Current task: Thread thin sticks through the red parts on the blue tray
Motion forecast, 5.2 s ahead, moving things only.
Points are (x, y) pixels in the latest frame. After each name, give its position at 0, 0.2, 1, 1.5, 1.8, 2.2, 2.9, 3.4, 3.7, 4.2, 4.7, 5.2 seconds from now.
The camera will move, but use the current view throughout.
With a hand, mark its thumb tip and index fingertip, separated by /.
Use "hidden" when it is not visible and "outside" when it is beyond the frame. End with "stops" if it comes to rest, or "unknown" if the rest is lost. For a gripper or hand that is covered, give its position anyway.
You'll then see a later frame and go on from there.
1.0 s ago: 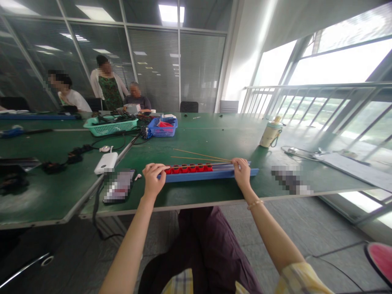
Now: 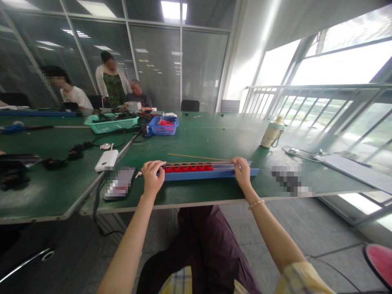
thin golden stick: (200, 158) (201, 158) (204, 157) (207, 148) (200, 159) stops
right hand: (235, 161)/(232, 164) (234, 161)/(231, 164) (236, 160)/(231, 162) (242, 158)/(237, 160) (237, 159)/(233, 163) (234, 160)/(231, 164) (234, 160)/(231, 165) (233, 160)/(230, 163) stops

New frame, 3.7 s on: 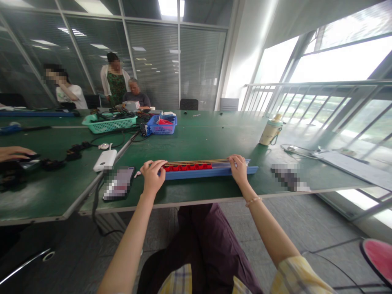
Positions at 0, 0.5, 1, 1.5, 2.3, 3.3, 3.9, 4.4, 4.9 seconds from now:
thin golden stick: (197, 161) (197, 161) (197, 161) (198, 160) (199, 161) (201, 159) (207, 155) (200, 158) (196, 161)
right hand: (231, 158)/(227, 160) (231, 158)/(227, 158) (230, 159)/(226, 160) (230, 159)/(225, 159) (230, 158)/(228, 160) (237, 156)/(234, 158) (242, 157)/(239, 160) (235, 157)/(233, 161) (231, 158)/(229, 161)

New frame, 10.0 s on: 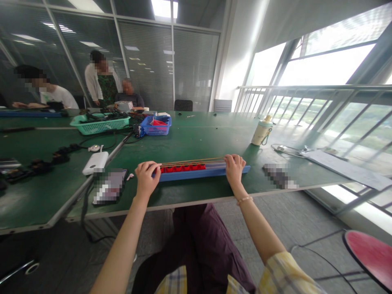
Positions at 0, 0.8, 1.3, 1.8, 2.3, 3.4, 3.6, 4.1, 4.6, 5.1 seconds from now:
thin golden stick: (193, 160) (204, 156) (202, 152) (200, 156) stops
right hand: (226, 159)/(225, 158) (229, 158)/(228, 160) (228, 150)/(226, 152) (226, 158)/(222, 156) (227, 161)/(222, 161) (224, 154)/(222, 155) (221, 156)/(223, 161) (221, 161)/(222, 164) (222, 157)/(225, 162) (226, 150)/(228, 159)

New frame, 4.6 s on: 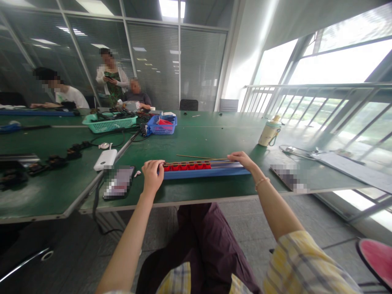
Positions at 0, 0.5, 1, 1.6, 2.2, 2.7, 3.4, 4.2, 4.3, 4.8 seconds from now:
thin golden stick: (197, 160) (200, 159) (209, 151) (204, 155) stops
right hand: (228, 156)/(231, 162) (232, 150)/(234, 158) (239, 147)/(238, 155) (229, 152)/(232, 158) (232, 158)/(227, 160) (232, 161)/(226, 161) (232, 160)/(226, 161) (232, 161)/(227, 162) (232, 161)/(227, 162) (232, 152)/(227, 153)

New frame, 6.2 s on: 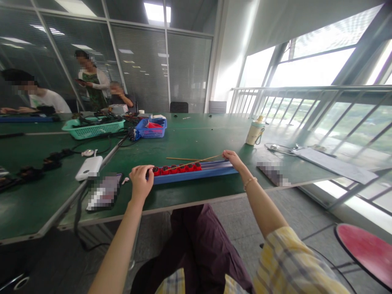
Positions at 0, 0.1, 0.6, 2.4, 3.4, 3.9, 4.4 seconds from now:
thin golden stick: (189, 163) (195, 155) (196, 158) stops
right hand: (223, 151)/(224, 157) (224, 150)/(225, 157) (221, 151)/(221, 158) (215, 161)/(216, 160) (217, 162)/(216, 163) stops

